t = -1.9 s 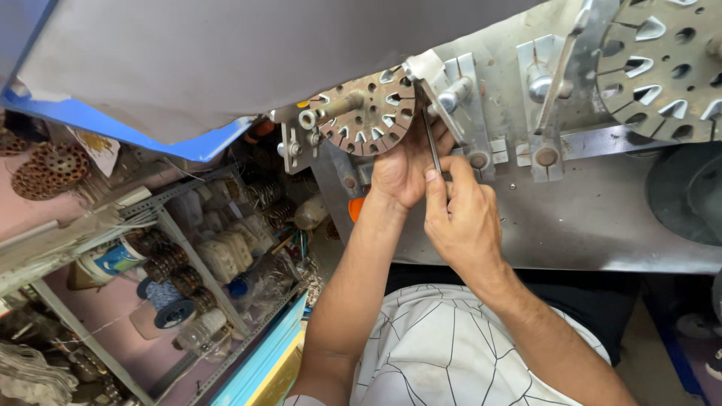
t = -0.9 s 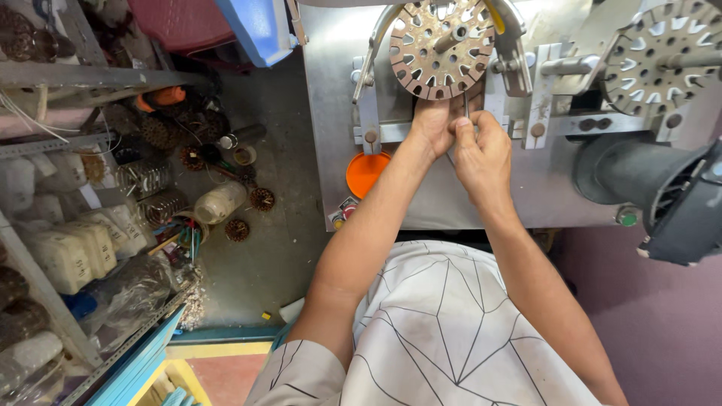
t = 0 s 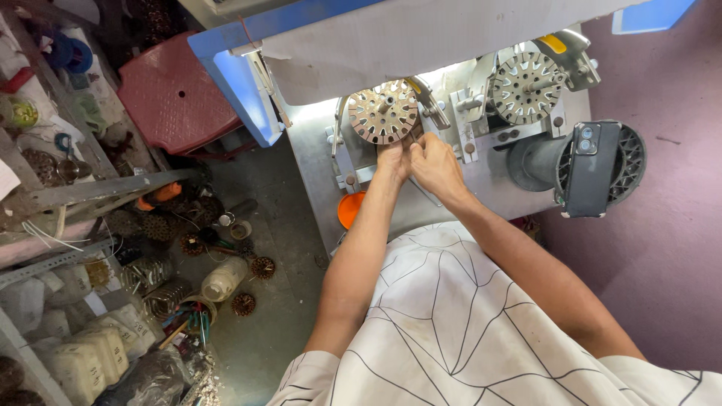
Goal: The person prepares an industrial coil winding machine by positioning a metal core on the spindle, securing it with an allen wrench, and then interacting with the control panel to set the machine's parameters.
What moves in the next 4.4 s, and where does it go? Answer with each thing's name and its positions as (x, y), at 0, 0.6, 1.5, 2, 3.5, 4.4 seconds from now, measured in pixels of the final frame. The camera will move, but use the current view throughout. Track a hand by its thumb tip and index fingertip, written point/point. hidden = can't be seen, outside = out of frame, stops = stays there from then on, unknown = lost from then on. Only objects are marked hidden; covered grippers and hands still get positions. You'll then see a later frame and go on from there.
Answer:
long dark allen wrench: (413, 138) (417, 128) (412, 145) (409, 152) (416, 157) (405, 155)
left hand: (400, 120)/(407, 116) (404, 128)/(413, 132) (395, 129)/(403, 121) (401, 126)/(407, 118) (413, 148)/(405, 144) (394, 114)/(403, 110)
right hand: (414, 143)/(419, 149) (421, 129)/(415, 139) (410, 153)/(435, 140) (409, 167)/(439, 140) (416, 167)/(438, 138) (412, 173)/(412, 163)

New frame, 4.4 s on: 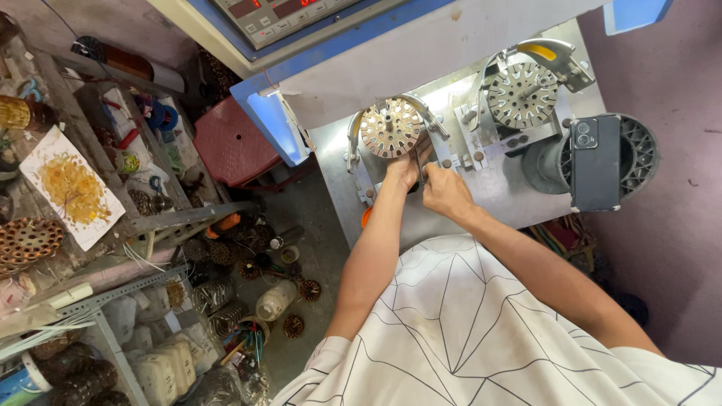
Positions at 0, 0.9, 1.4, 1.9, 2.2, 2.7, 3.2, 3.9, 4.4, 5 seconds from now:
long dark allen wrench: (420, 169) hidden hidden (427, 157) (426, 152) (425, 142) (423, 133) hidden hidden hidden
left hand: (411, 135)/(421, 131) (402, 136)/(414, 130) (398, 137)/(410, 131) (416, 142)/(429, 142) (419, 149)/(429, 150) (420, 154)/(424, 156) (416, 142)/(424, 140) (415, 128)/(436, 123) (427, 125)/(438, 119) (417, 129)/(426, 128)
right hand: (428, 185)/(427, 175) (426, 165)/(425, 151) (413, 161)/(416, 159) (425, 160)/(428, 160) (419, 147)/(422, 151) (418, 144)/(423, 149) (425, 138)/(436, 139) (420, 145)/(431, 148) (431, 147)/(440, 150) (423, 149)/(429, 150)

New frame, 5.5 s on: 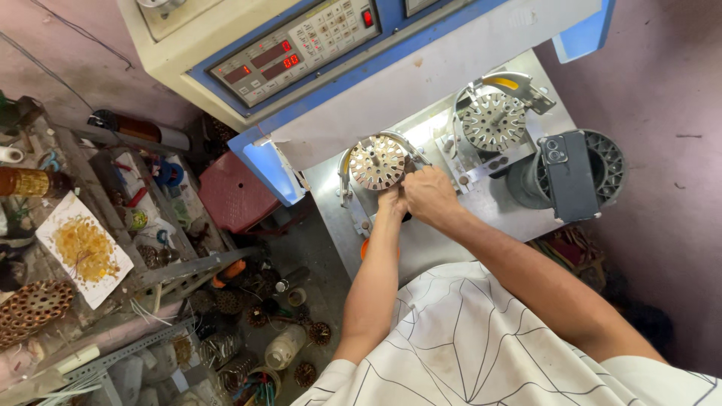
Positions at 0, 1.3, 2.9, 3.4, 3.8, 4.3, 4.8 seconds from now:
round orange lid: (365, 249) (365, 249) (365, 249) (365, 249) (365, 249) (365, 249) (378, 241)
left hand: (394, 162)/(400, 160) (417, 194)/(418, 192) (348, 157)/(342, 152) (384, 214)/(382, 216) (412, 239)/(405, 236) (414, 270)/(407, 264) (395, 253)/(361, 229)
right hand: (408, 189)/(414, 188) (465, 219)/(469, 219) (448, 233)/(446, 225) (453, 236)/(453, 230) (441, 232)/(440, 223) (401, 180)/(396, 181) (382, 162)/(377, 162)

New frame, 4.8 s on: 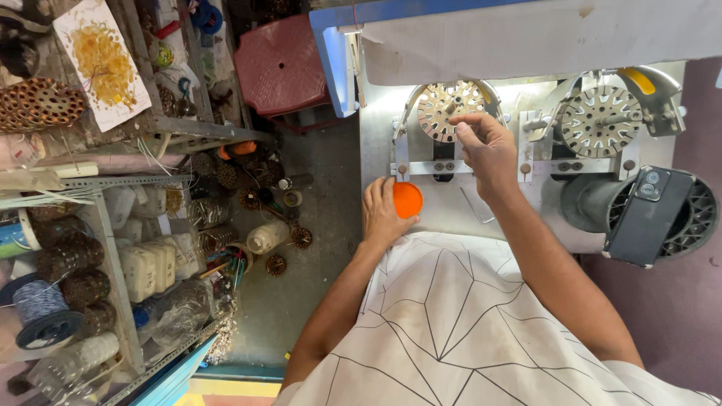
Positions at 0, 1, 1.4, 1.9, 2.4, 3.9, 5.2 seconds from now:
round orange lid: (405, 201) (390, 121) (384, 121) stops
left hand: (416, 218)/(393, 182) (389, 141)/(381, 120) (427, 146)/(428, 146) (427, 166)/(433, 166) (432, 186)/(438, 180) (439, 184)/(445, 181) (438, 184)/(444, 181)
right hand: (460, 127)/(453, 124) (468, 164)/(460, 157) (437, 181)/(428, 169) outside outside outside outside

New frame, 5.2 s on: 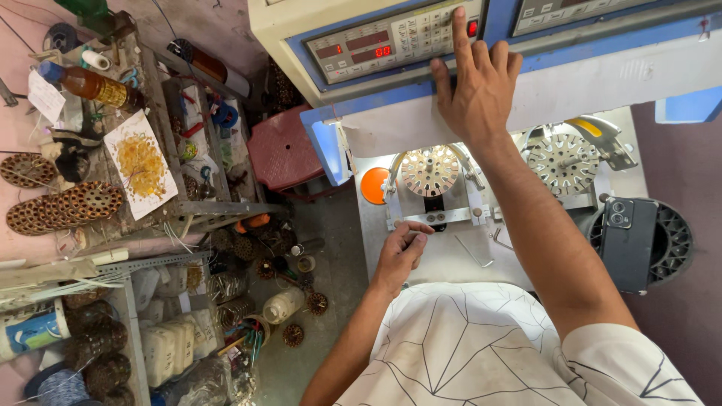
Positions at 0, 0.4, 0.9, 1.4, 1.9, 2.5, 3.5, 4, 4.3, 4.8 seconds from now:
right hand: (438, 62)/(466, 14) (441, 73)/(457, 42) (440, 74)/(458, 41) (440, 72)/(456, 41) (432, 76)/(440, 39) (428, 74)/(431, 35) (434, 79)/(438, 41) (432, 76)/(437, 38) (433, 78)/(440, 40) (426, 80)/(433, 49)

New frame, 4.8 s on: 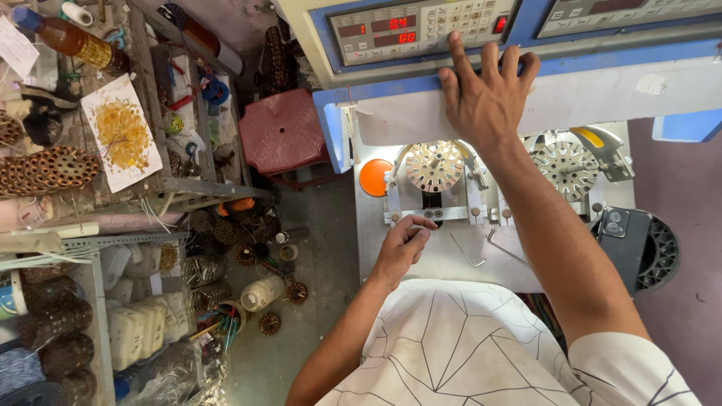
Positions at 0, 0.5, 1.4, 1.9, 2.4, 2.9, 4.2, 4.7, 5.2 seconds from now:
right hand: (448, 70)/(457, 38) (450, 68)/(457, 36) (458, 73)/(460, 62) unknown

